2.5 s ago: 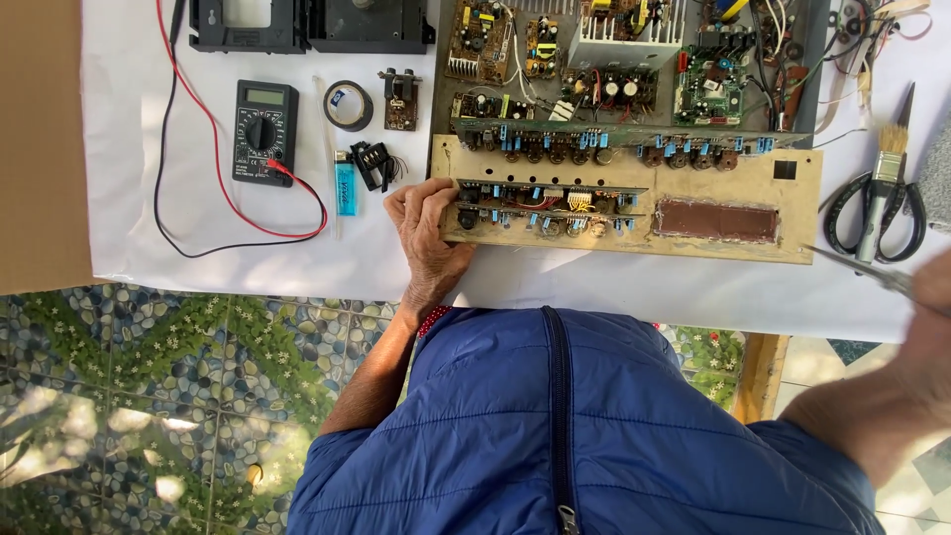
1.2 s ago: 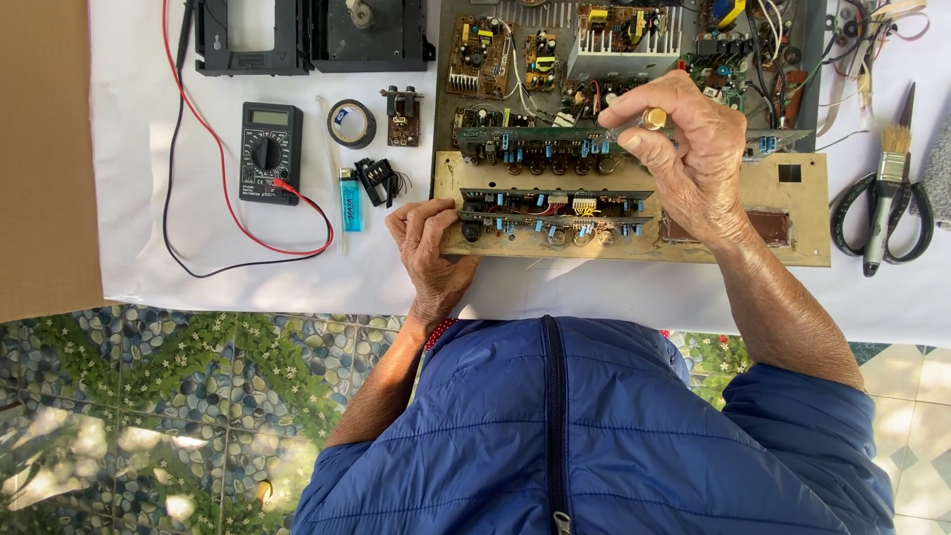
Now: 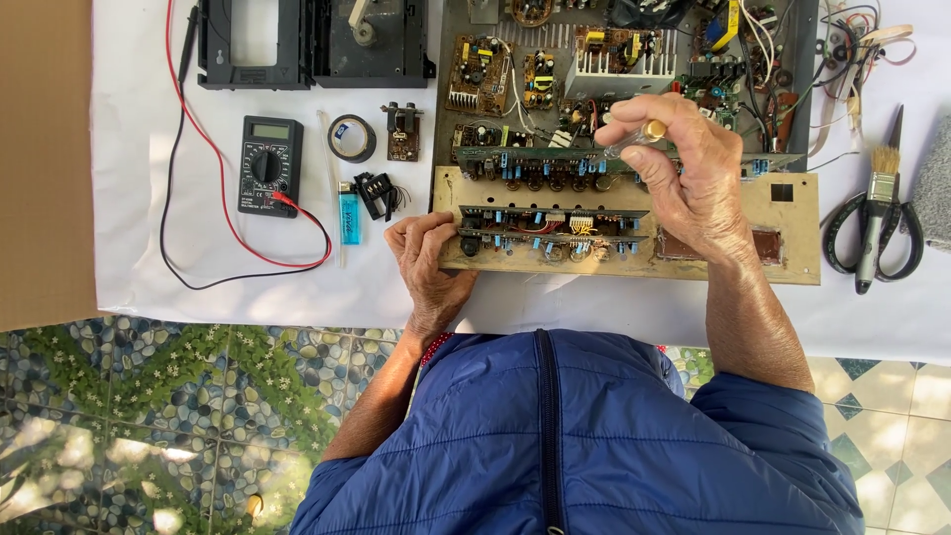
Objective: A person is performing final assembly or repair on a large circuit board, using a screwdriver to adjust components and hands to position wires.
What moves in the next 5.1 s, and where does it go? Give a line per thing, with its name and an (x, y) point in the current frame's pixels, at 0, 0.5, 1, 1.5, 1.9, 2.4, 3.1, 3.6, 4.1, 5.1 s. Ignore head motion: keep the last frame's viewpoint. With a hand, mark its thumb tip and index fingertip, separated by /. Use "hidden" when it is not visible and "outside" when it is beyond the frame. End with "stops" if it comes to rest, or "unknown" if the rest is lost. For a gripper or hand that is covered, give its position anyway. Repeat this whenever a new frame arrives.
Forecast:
clear tester screwdriver with brass cap: (635, 140) (616, 151) (603, 165) (641, 176) (622, 194) (642, 150) (594, 182) (588, 185) (587, 182) hidden
left hand: (480, 243)/(458, 228) (477, 245)/(458, 231) (480, 244)/(458, 231) (475, 247)/(458, 230) (478, 242)/(463, 234) (478, 247)/(458, 231) (473, 239)/(462, 231) (476, 238)/(462, 229) (495, 286)/(461, 228) (516, 180)/(523, 155)
right hand: (629, 141)/(622, 112) (609, 155)/(599, 131) (600, 168)/(582, 155) (621, 182)/(622, 152) (611, 197)/(612, 169) (628, 153)/(636, 127) (580, 186)/(581, 160) (575, 188)/(574, 165) (585, 180)/(588, 156) (571, 201)/(550, 182)

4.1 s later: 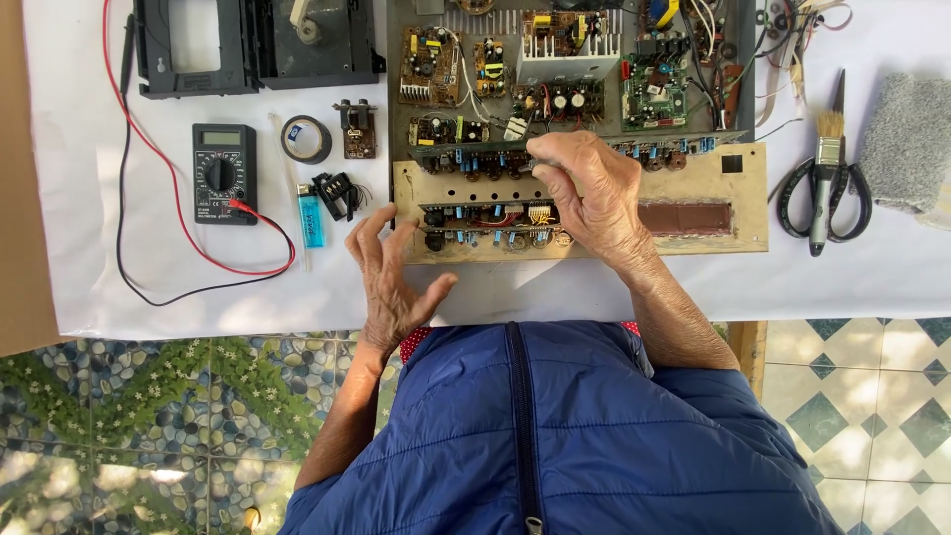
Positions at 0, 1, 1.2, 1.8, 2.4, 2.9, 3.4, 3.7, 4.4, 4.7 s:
clear tester screwdriver with brass cap: (535, 163) hidden hidden (509, 176) (538, 181) (500, 174) (483, 173) hidden hidden hidden
left hand: (458, 275)/(419, 220) (468, 167)/(473, 142) (465, 144)/(470, 141) (456, 152)/(471, 142) (452, 144)/(478, 141) (459, 148)/(476, 146) (453, 142)/(476, 142) (455, 144)/(478, 142) (449, 133)/(480, 140) (443, 129)/(478, 139)
right hand: (533, 162)/(532, 137) (519, 183)/(495, 165) (520, 178)/(497, 162) (517, 189)/(501, 173) (534, 188)/(533, 161) (503, 178)/(499, 154) (488, 181)/(479, 161) (467, 170)/(451, 154) (460, 176)/(441, 160) (463, 180)/(443, 166)

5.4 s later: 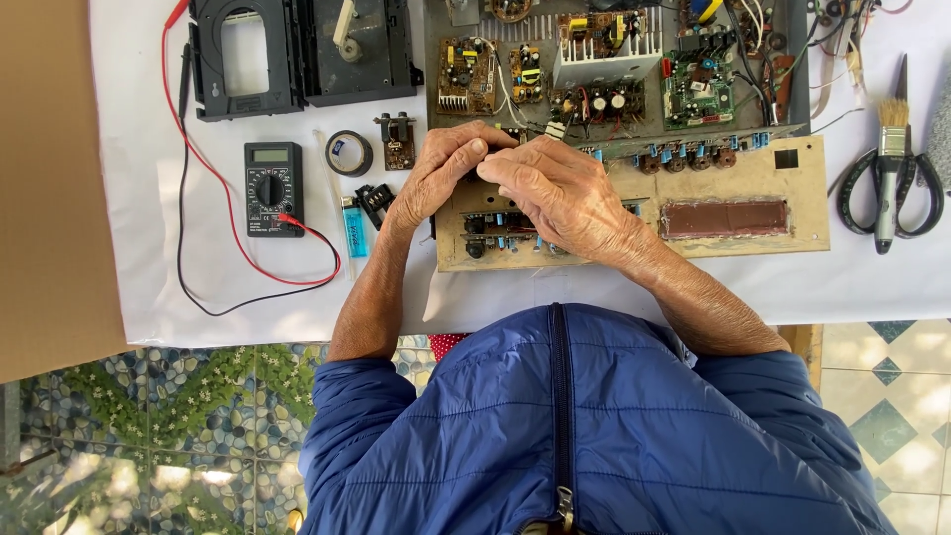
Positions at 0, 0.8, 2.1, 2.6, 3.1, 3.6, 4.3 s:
clear tester screwdriver with brass cap: hidden hidden (501, 181) (718, 229) (910, 233) (887, 217) (861, 233)
left hand: (493, 136)/(518, 137) (495, 149)/(512, 144) (492, 159)/(513, 140) (488, 147)/(519, 143) (547, 152)/(554, 114) (875, 274)/(922, 233) (724, 367)/(761, 376)
right hand: (497, 183)/(481, 167) (493, 179)/(486, 160) (510, 187)/(491, 165) (742, 225)/(779, 222) outside (941, 215)/(921, 200) (916, 225)/(936, 194)

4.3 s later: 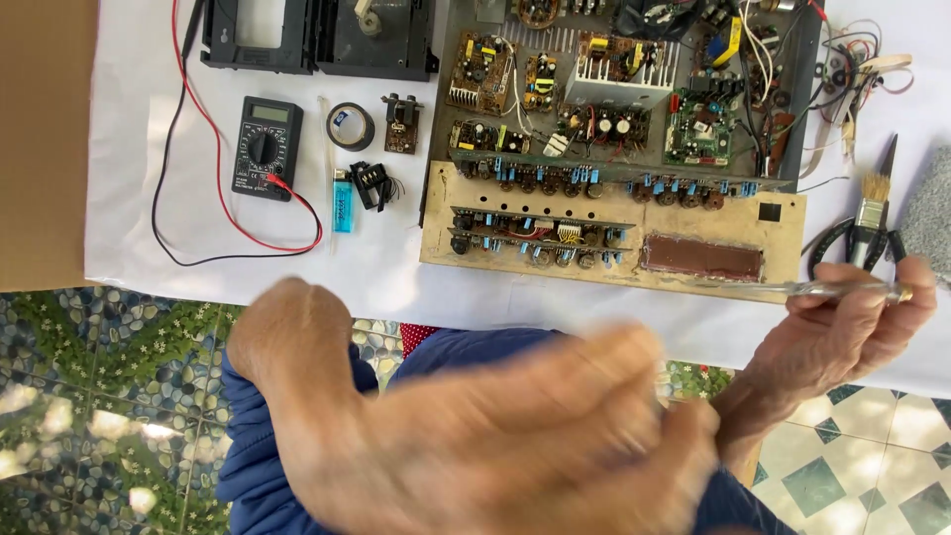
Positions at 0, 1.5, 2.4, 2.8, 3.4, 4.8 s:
clear tester screwdriver with brass cap: (829, 288) (482, 208) (464, 206) (467, 209) (461, 210) (463, 201)
left hand: (684, 387)/(717, 398) (488, 253)/(452, 208) (473, 254)/(455, 216) (473, 250)/(457, 217) (474, 250)/(456, 220) (462, 253)/(438, 215)
right hand: (879, 288)/(901, 263) (469, 217)/(464, 201) (451, 212)/(449, 198) (454, 217)/(447, 198) (451, 222)/(446, 192) (447, 211)/(445, 195)

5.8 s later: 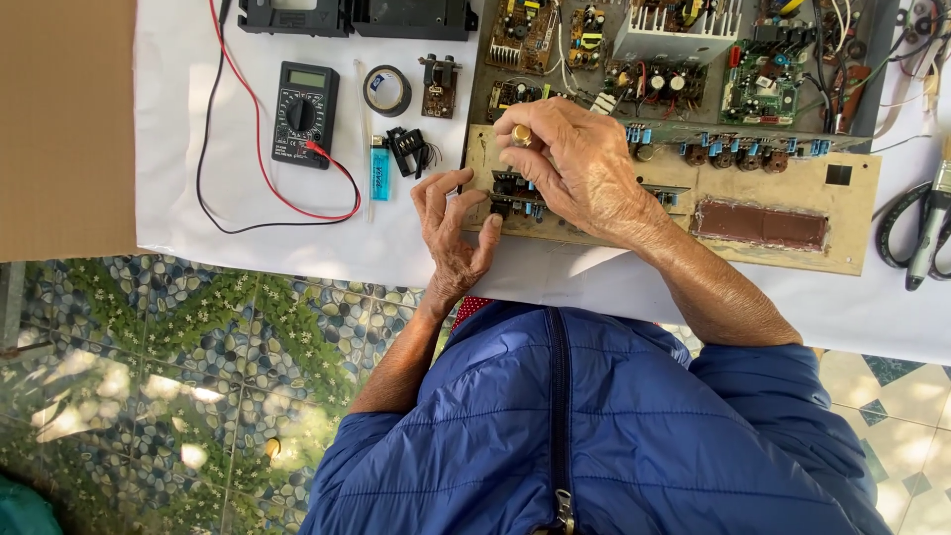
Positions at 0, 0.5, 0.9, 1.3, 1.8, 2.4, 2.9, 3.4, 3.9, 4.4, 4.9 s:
clear tester screwdriver with brass cap: (520, 137) (562, 137) (609, 141) (652, 148) (713, 160) (764, 211) (719, 206) (731, 219) (695, 212) (687, 202) (678, 202)
left hand: (493, 213)/(483, 200) (494, 217)/(479, 190) (515, 214)/(498, 171) (507, 207)/(498, 172) (503, 208)/(498, 173) (500, 207)/(497, 174) (504, 209)/(500, 169) stops
right hand: (502, 146)/(501, 130) (545, 145)/(549, 125) (584, 150)/(593, 129) (630, 149)/(638, 134) (694, 150)/(708, 132) (787, 208)/(790, 182) (712, 203)/(721, 181) (726, 220)/(735, 193) (682, 212)/(690, 183) (670, 202)/(679, 174) (662, 202)/(670, 177)

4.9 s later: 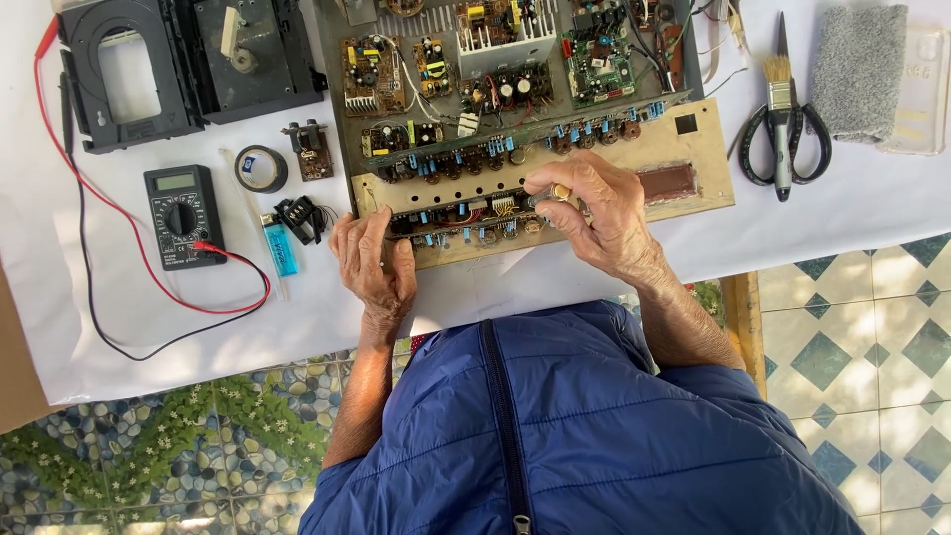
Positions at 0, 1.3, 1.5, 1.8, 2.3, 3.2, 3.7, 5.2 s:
clear tester screwdriver with brass cap: (547, 195) (521, 226) (504, 217) (486, 217) (481, 223) (440, 231) (429, 240) (404, 237)
left hand: (405, 241)/(389, 208) (404, 244)/(389, 209) (404, 243)/(389, 208) (406, 242)/(390, 207) (406, 241)/(390, 206) (406, 239)/(389, 206) (406, 240)/(385, 206) (402, 244)/(365, 212)
right hand: (533, 199)/(532, 175) (509, 234)/(502, 208) (493, 224)/(487, 202) (482, 220)/(476, 202) (474, 228)/(464, 211) (442, 236)/(426, 220) (428, 241)/(415, 226) (392, 245)/(376, 217)

